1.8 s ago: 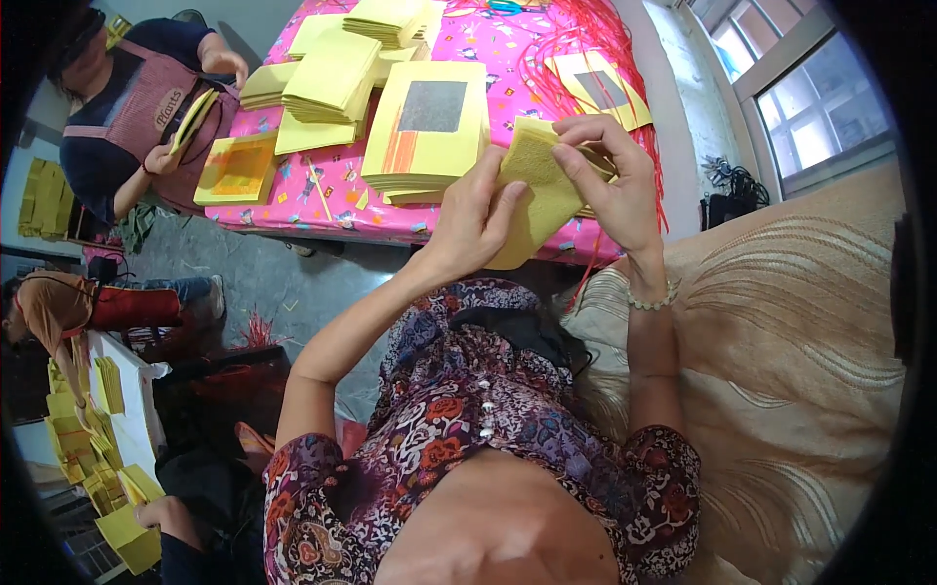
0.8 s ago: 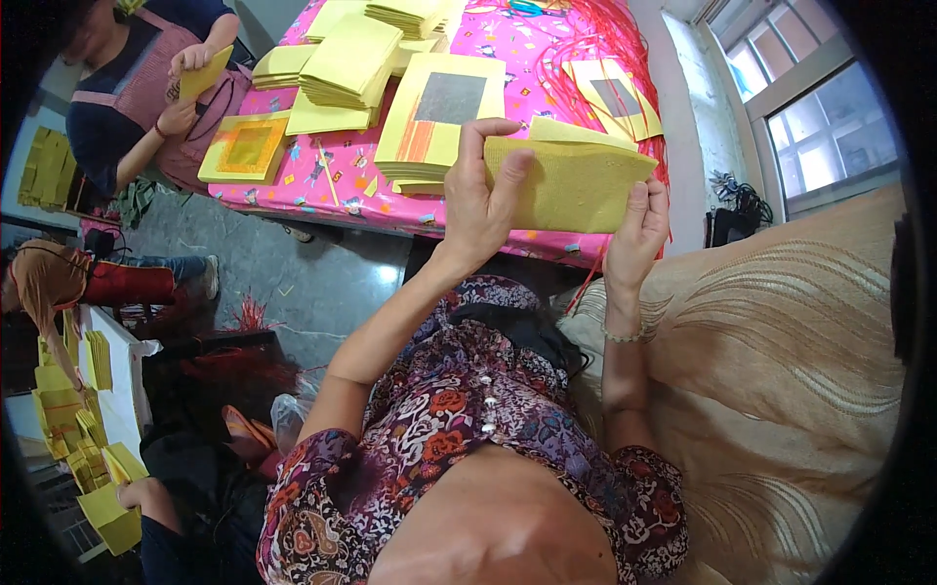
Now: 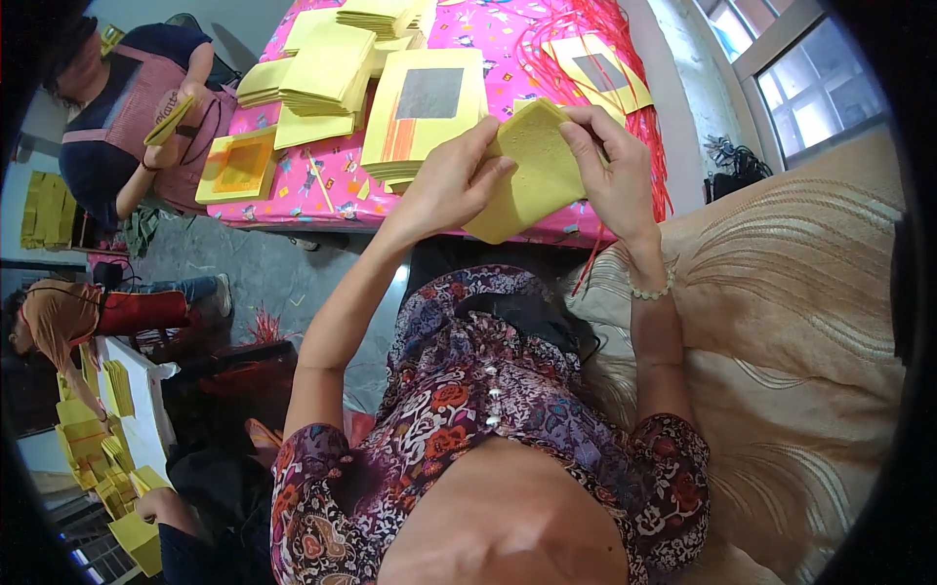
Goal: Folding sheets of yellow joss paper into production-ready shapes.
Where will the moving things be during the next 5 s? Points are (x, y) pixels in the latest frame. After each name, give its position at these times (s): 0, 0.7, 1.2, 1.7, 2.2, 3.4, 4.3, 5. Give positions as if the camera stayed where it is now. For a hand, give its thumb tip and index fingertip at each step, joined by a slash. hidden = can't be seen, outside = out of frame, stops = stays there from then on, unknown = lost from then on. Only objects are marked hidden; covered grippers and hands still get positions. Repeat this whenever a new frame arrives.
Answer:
folded yellow joss paper bundle: (533, 170) (529, 143) (518, 157) (514, 172) (512, 152) (526, 117) (532, 118) (553, 171)
left hand: (513, 167)/(502, 142) (502, 145)/(503, 124) (489, 149)/(492, 130) (487, 160)/(487, 132) (492, 134)/(496, 114) (506, 92)/(507, 95) (504, 99)/(511, 93) (510, 161)/(511, 143)
right hand: (565, 128)/(566, 118) (535, 166)/(558, 140) (557, 130)/(553, 134) (567, 114)/(563, 130) (552, 121)/(543, 139) (564, 119)/(544, 147) (569, 171)/(552, 201) (599, 157)/(586, 160)

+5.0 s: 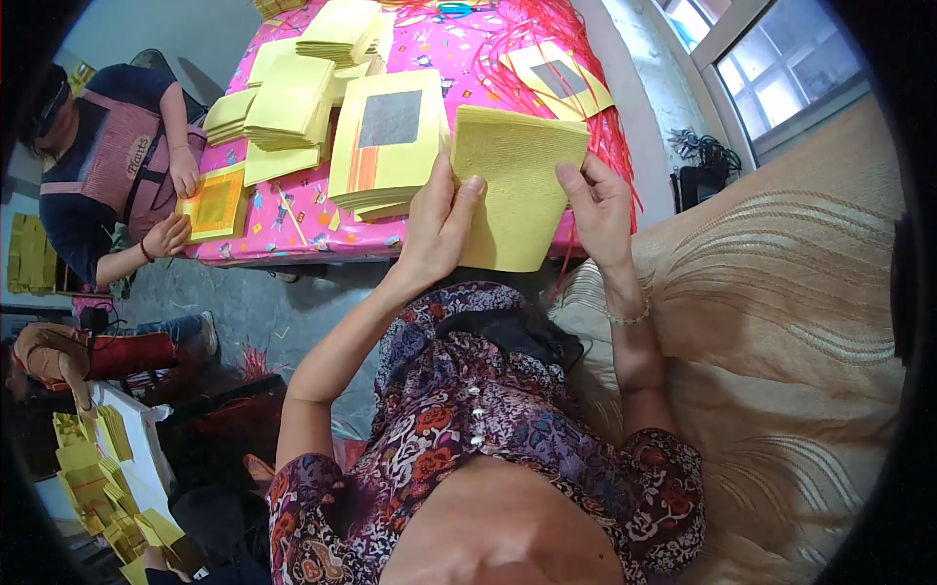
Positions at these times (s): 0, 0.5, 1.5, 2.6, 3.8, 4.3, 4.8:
folded yellow joss paper bundle: (517, 184) (518, 210) (538, 160) (524, 167) (520, 163) (528, 158) (520, 155)
left hand: (473, 179)/(473, 160) (483, 185)/(480, 174) (496, 136)/(498, 119) (481, 141)/(483, 128) (519, 177)/(509, 156) (517, 171)/(511, 155) (398, 190)/(394, 153)
right hand: (561, 166)/(548, 170) (575, 172)/(565, 181) (594, 154)/(584, 160) (564, 169)/(568, 177) (528, 178)/(529, 148) (536, 169)/(537, 140) (446, 177)/(448, 153)

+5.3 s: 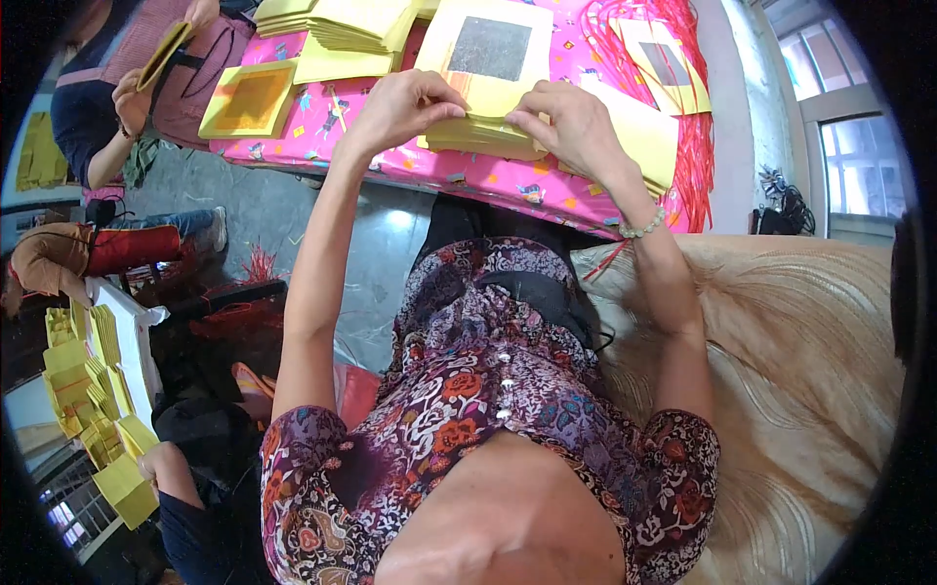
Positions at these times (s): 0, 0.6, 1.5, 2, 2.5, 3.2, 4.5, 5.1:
yellow joss paper sheets with silver foil: (488, 56) (489, 56) (488, 58) (488, 55) (487, 55) (484, 54) (485, 48) (486, 26)
left hand: (459, 112)/(457, 104) (464, 104)/(461, 102) (463, 104)/(461, 101) (460, 108)/(462, 102) (456, 106)/(459, 103) (456, 108)/(457, 105) (420, 92)/(434, 71) (449, 45)/(447, 30)
right hand: (513, 117)/(529, 115) (518, 106)/(529, 105) (506, 126)/(533, 109) (506, 104)/(530, 103) (505, 99)/(527, 100) (500, 110)/(524, 100) (524, 100)/(529, 90) (543, 55)/(548, 50)

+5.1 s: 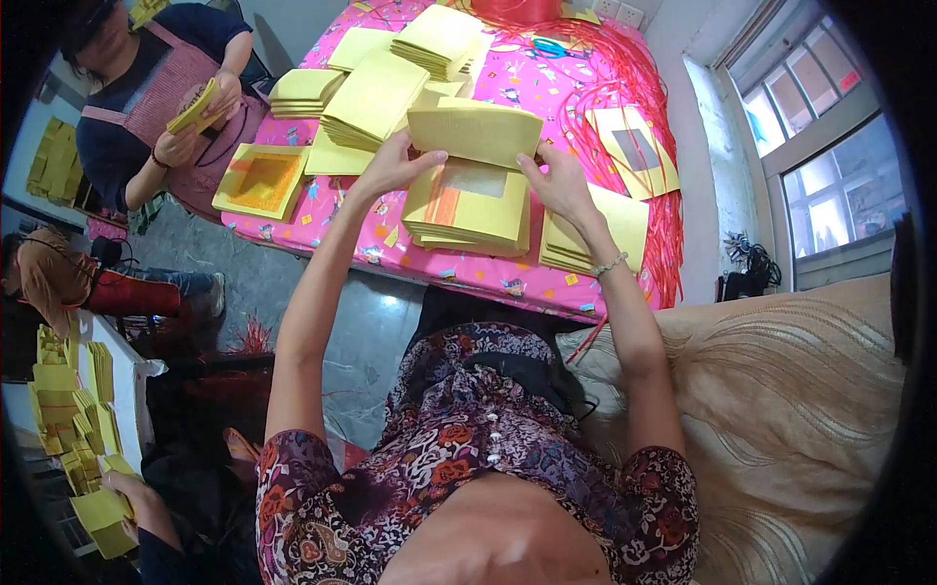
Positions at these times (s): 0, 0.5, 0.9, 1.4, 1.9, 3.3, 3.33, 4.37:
yellow joss paper sheets with silver foil: (476, 135) (483, 121) (480, 117) (490, 110) (531, 184) (521, 277) (521, 281) (581, 297)
left hand: (445, 152)/(444, 137) (456, 130)/(428, 124) (451, 123)/(419, 122) (462, 128)/(442, 129) (486, 233)/(452, 200) (491, 224)/(502, 214) (497, 231)/(505, 216) (532, 281)/(537, 249)
right hand: (522, 159)/(527, 154) (520, 144)/(534, 160) (516, 142)/(529, 164) (537, 145)/(561, 142) (527, 227)/(537, 201) (557, 267)/(569, 256) (565, 269)/(574, 259) (650, 250)/(627, 227)

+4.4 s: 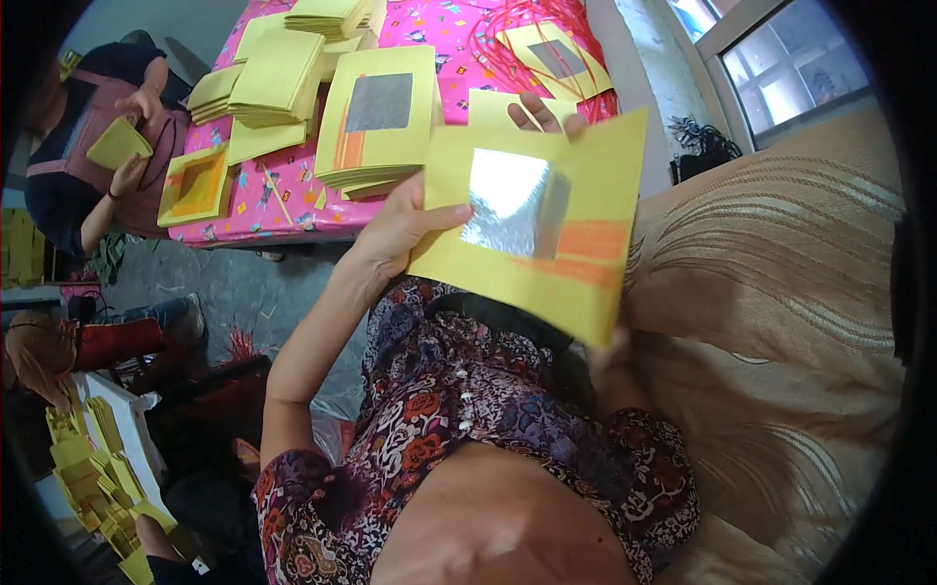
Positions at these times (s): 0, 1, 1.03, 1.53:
yellow joss paper sheets with silver foil: (530, 216) (441, 124) (441, 121) (417, 110)
left hand: (470, 210)/(472, 175) (395, 145)/(366, 119) (397, 142)/(368, 119) (414, 149)/(411, 142)
right hand: (598, 149)/(565, 128) (534, 135)/(527, 114) (530, 136)/(522, 117) (446, 166)/(438, 127)

